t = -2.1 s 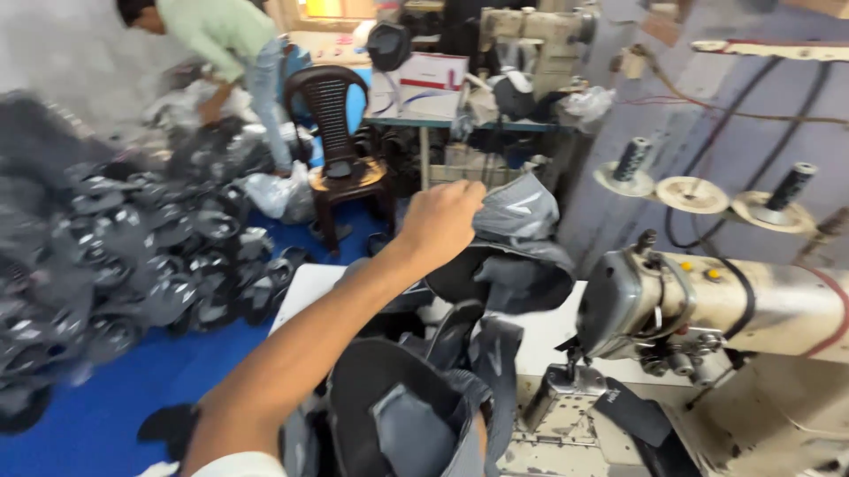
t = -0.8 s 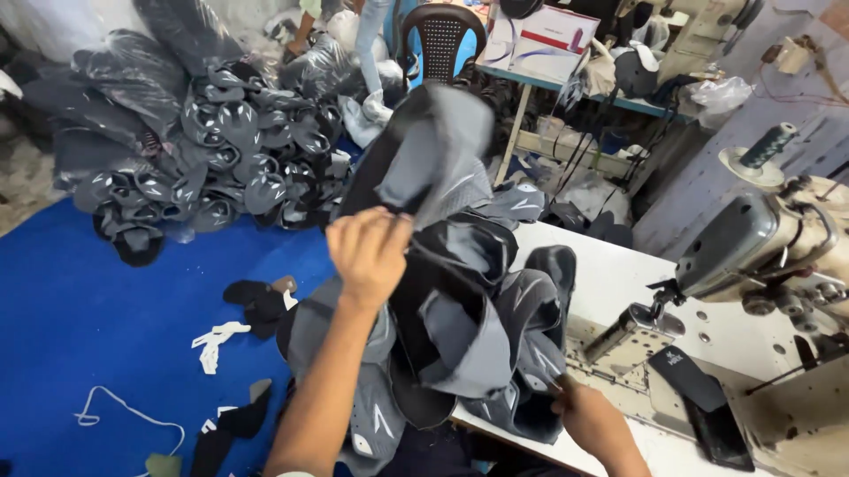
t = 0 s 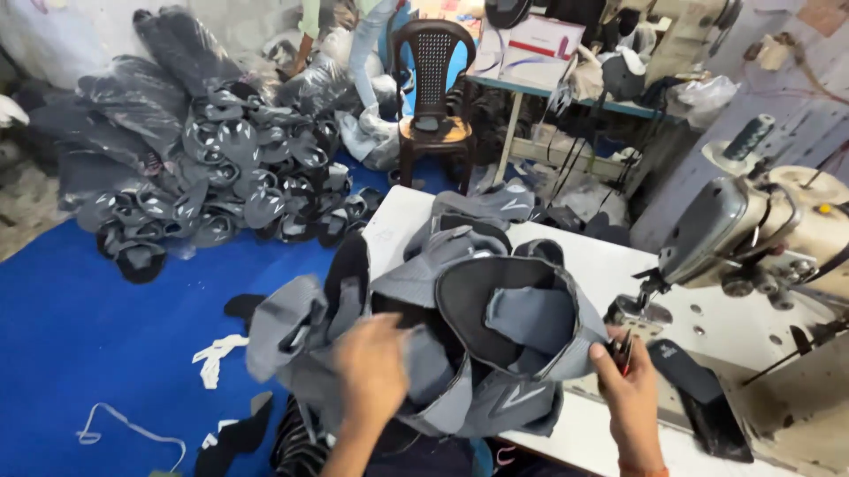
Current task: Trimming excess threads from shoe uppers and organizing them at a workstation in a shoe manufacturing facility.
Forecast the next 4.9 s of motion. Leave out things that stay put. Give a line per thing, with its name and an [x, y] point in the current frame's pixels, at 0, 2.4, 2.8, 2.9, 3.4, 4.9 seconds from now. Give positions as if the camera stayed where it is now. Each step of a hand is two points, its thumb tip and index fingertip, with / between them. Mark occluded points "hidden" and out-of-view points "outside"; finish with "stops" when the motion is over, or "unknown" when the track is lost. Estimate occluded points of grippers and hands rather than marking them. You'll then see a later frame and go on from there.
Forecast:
grey shoe upper with black lining: [517, 318] hidden [580, 336] [588, 329] [550, 316] [545, 358]
grey shoe upper with white logo: hidden hidden [324, 316] [324, 316] [309, 312] [348, 270]
grey shoe upper with white logo: hidden [221, 305] [395, 233] [407, 236] stops
grey shoe upper with black lining: [312, 318] [336, 155] [479, 205] [476, 203] [470, 214] [470, 214]
grey shoe upper with black lining: hidden [410, 216] [507, 248] [493, 250] [484, 257] [484, 257]
grey shoe upper with black lining: hidden [380, 357] [385, 337] stops
left hand: [398, 343]/[395, 329] [385, 205]/[347, 228] [529, 227]/[511, 208] [527, 252]/[525, 222] [286, 296]/[260, 286] [321, 297]/[295, 286]

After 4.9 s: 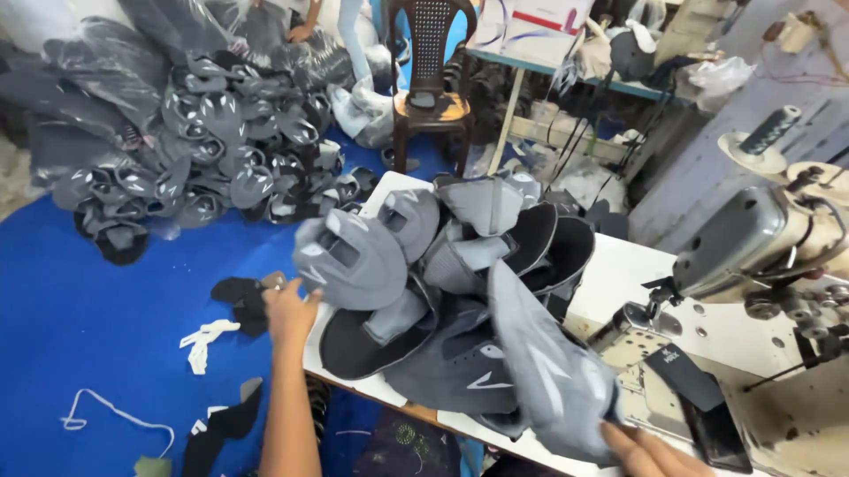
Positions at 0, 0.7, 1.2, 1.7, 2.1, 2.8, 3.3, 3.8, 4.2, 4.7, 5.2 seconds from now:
grey shoe upper with black lining: [557, 368] [512, 383] [517, 387] [509, 384] [509, 389] [503, 390] [500, 397] [503, 401] [522, 281] [513, 332] [504, 332]
red-handled thread snips: hidden [566, 410] [557, 401] [548, 371] [542, 370] [521, 371] [515, 376] [577, 400] [645, 447] [606, 416] [577, 332]
grey shoe upper with white logo: [350, 261] [336, 285] stops
left hand: [321, 289]/[294, 277] [529, 351]/[519, 324] [551, 350]/[538, 345] [537, 337]/[534, 337] [531, 324]/[524, 329] [510, 317]/[506, 324] [476, 303]/[479, 306] [482, 412]/[480, 392] [482, 330]/[489, 298] [520, 402]/[543, 361] [534, 362]/[531, 339]
right hand: [610, 460]/[594, 428] [561, 428]/[566, 405] [551, 409]/[568, 401] [545, 375]/[564, 370] [540, 381]/[555, 374] [515, 385]/[536, 370] [516, 394]/[532, 385] [564, 399]/[578, 391] [627, 444]/[627, 436] [580, 418]/[595, 394] [570, 346]/[582, 332]

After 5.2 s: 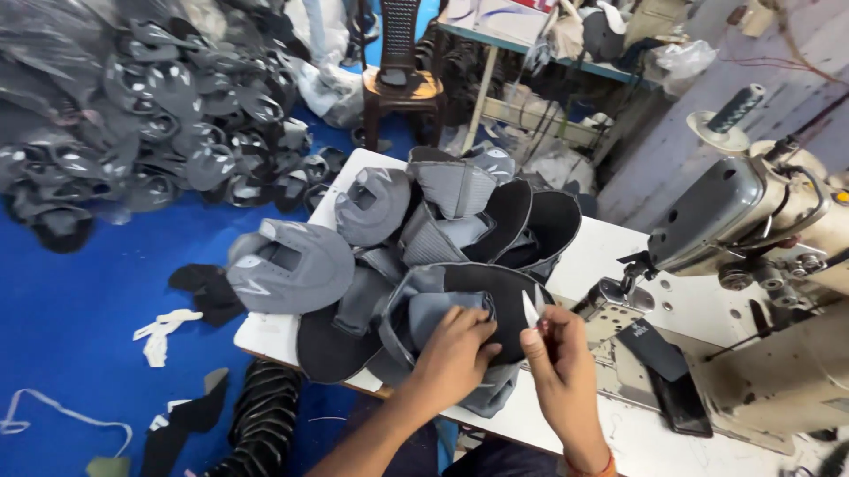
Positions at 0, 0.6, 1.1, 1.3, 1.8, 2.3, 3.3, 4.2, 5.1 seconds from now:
grey shoe upper with black lining: [464, 318] [472, 329] [473, 322] [475, 320] [468, 329] [466, 335] [466, 329] [446, 338] [469, 327]
red-handled thread snips: [537, 315] [526, 345] [507, 344] [499, 329] [506, 326] [509, 376] [505, 368] [473, 432] [452, 388]
left hand: [494, 348]/[492, 324] [497, 323]/[499, 308] [507, 305]/[502, 303] [493, 304]/[488, 303] [478, 315]/[473, 319] [470, 367]/[468, 364] [354, 362]/[367, 334] [373, 351]/[376, 357] [400, 358]/[403, 361]
right hand: [529, 331]/[542, 316] [514, 355]/[529, 351] [502, 353]/[524, 352] [496, 342]/[520, 342] [506, 335]/[521, 337] [501, 388]/[522, 378] [490, 380]/[513, 375] [436, 428]/[460, 391] [440, 404]/[470, 374]

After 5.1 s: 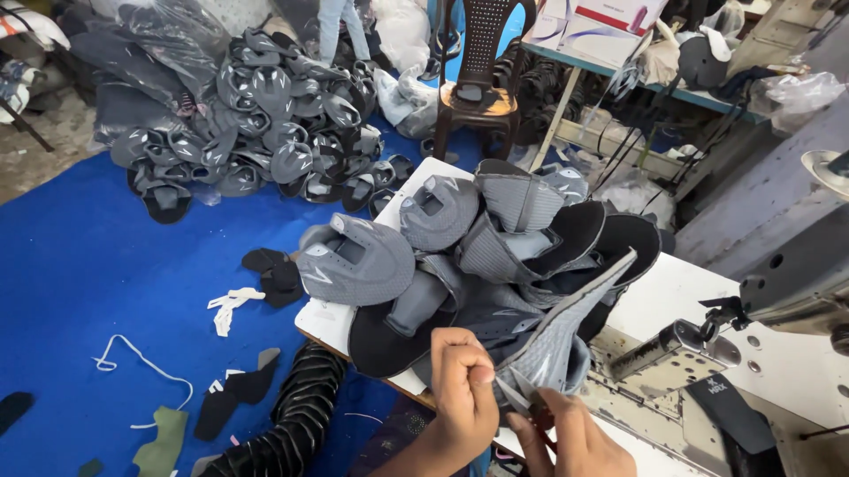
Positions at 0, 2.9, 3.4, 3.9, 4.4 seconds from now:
red-handled thread snips: [528, 401] [617, 445] [623, 428] hidden hidden
dark grey shoe upper with white logo: [494, 318] [532, 360] [549, 357] [561, 355] [545, 346]
left hand: [486, 359]/[486, 363] [484, 380]/[483, 375] [501, 390]/[499, 369] [502, 407]/[493, 388] [502, 415]/[487, 400]
right hand: [514, 415]/[550, 390] [579, 441]/[590, 431] [592, 410]/[606, 398] [588, 384]/[588, 371] [590, 335]/[594, 330]

